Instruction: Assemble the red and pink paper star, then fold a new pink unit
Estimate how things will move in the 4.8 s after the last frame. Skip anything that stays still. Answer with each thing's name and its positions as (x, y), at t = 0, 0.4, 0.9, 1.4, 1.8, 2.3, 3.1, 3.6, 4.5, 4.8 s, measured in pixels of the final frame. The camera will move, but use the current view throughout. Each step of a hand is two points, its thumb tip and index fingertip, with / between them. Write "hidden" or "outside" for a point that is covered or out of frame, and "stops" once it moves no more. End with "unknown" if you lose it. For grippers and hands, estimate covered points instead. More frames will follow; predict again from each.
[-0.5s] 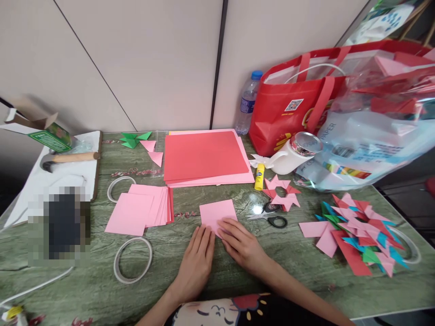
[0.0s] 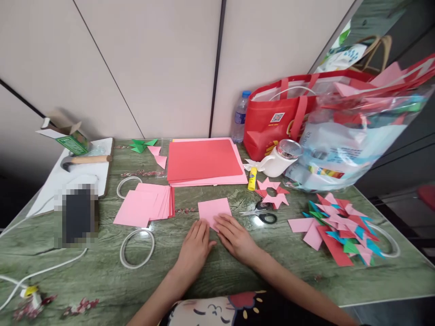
pink paper square: (215, 214) (214, 215) (217, 223) (216, 241) (213, 238) (211, 219) (214, 213) (212, 217) (215, 223) (215, 223)
left hand: (214, 242)/(210, 226) (219, 255)/(214, 229) (213, 257)/(217, 237) (206, 253)/(207, 251) (202, 240)/(199, 219) (205, 220)/(206, 207) (202, 216)/(211, 210) (210, 222)/(207, 208) (212, 225)/(214, 217) (213, 225)/(214, 217)
right hand: (220, 235)/(212, 228) (220, 239)/(214, 234) (227, 249)/(222, 249) (229, 237)/(225, 232) (223, 237)/(220, 233) (219, 215)/(222, 200) (219, 217)/(221, 219) (218, 222)/(219, 204) (217, 219)/(220, 215) (218, 218)/(219, 214)

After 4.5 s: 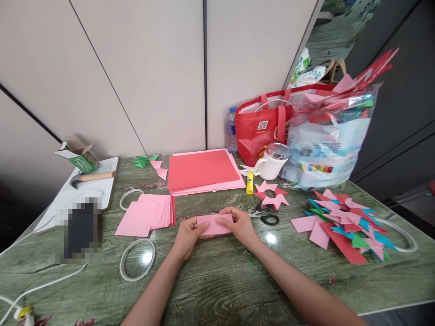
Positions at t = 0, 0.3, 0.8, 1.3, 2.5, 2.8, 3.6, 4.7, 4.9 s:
left hand: (212, 224)/(214, 219) (212, 224)/(214, 219) (212, 224)/(214, 221) (211, 223)/(214, 219) (211, 223)/(214, 220) (213, 226)/(216, 223) (221, 237)/(219, 227) (217, 229)/(217, 216) (216, 230)/(210, 204)

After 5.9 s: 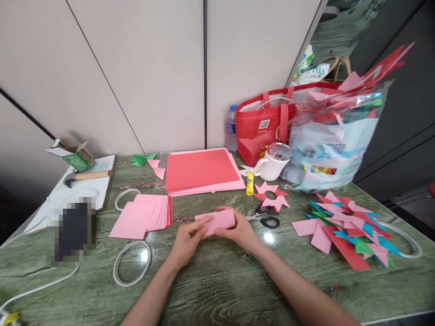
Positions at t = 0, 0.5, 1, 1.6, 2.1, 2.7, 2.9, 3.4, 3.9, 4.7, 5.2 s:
pink paper square: (215, 222) (214, 221) (211, 221) (209, 218) (211, 221) (207, 217) (204, 216) (206, 225) (206, 224) (204, 222) (209, 216)
left hand: (209, 227)/(213, 219) (209, 228)/(211, 215) (211, 231)/(207, 215) (209, 228)/(205, 212) (211, 229)/(207, 214) (207, 226)/(202, 210) (205, 224)/(200, 209) (208, 230)/(201, 204) (212, 233)/(214, 223) (207, 223)/(200, 209) (204, 225)/(198, 205)
right hand: (216, 232)/(217, 211) (216, 230)/(218, 215) (216, 230)/(215, 218) (220, 224)/(217, 217) (215, 230)/(217, 211) (226, 217)/(229, 205) (231, 208)/(233, 201) (223, 218)/(217, 212) (218, 229)/(210, 216) (214, 243)/(208, 223) (219, 219)/(214, 213)

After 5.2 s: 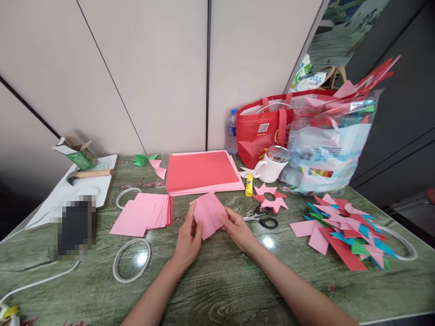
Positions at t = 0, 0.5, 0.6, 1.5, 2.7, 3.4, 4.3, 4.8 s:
left hand: (203, 223)/(198, 203) (196, 229)/(207, 214) (198, 229)/(209, 216) (207, 227)/(207, 221) (205, 223)/(203, 214) (205, 223)/(203, 216) (208, 226)/(206, 220) (203, 221)/(200, 215)
right hand: (218, 217)/(213, 212) (218, 214)/(213, 208) (218, 213)/(213, 209) (214, 216)/(211, 211) (207, 226)/(211, 215) (208, 228)/(210, 219) (208, 228)/(212, 211) (214, 228)/(211, 209)

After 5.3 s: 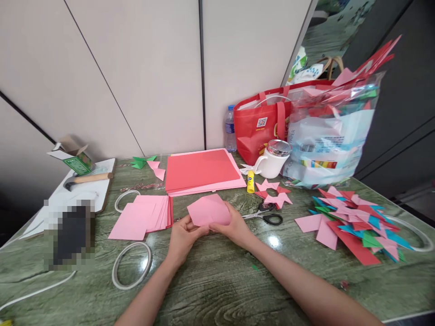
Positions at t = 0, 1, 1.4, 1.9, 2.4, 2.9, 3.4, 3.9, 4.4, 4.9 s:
left hand: (211, 227)/(206, 216) (197, 215)/(187, 199) (200, 219)/(202, 213) (200, 220)/(201, 209) (202, 222)/(202, 208) (208, 227)/(205, 210) (209, 227)/(208, 216) (212, 228)/(209, 217) (210, 228)/(208, 214) (206, 227)/(204, 214)
right hand: (210, 226)/(214, 205) (217, 214)/(228, 208) (213, 220)/(212, 221) (208, 232)/(206, 223) (210, 224)/(214, 218) (211, 222)/(217, 218) (210, 223)/(215, 220) (210, 222)/(214, 222) (211, 225)/(211, 219) (219, 213)/(215, 214)

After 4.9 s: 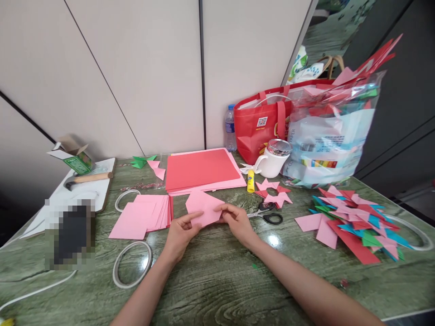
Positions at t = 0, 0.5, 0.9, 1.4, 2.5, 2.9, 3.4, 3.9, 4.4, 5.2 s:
pink paper square: (205, 207) (211, 208) (204, 210) (204, 208) (206, 209) (213, 222) (209, 216) (202, 216) stops
left hand: (206, 225)/(204, 212) (198, 217)/(198, 207) (199, 218)/(198, 205) (204, 222)/(200, 204) (207, 226)/(205, 211) (202, 222)/(202, 214) (198, 217)/(192, 199) (199, 218)/(199, 205) (201, 220)/(200, 203) (206, 225)/(204, 204)
right hand: (219, 212)/(215, 213) (217, 215)/(214, 212) (216, 217)/(210, 217) (209, 225)/(210, 221) (213, 216)/(215, 212) (221, 208)/(219, 212) (217, 212)/(213, 210) (217, 215)/(208, 215) (210, 230)/(207, 219) (209, 230)/(212, 226)

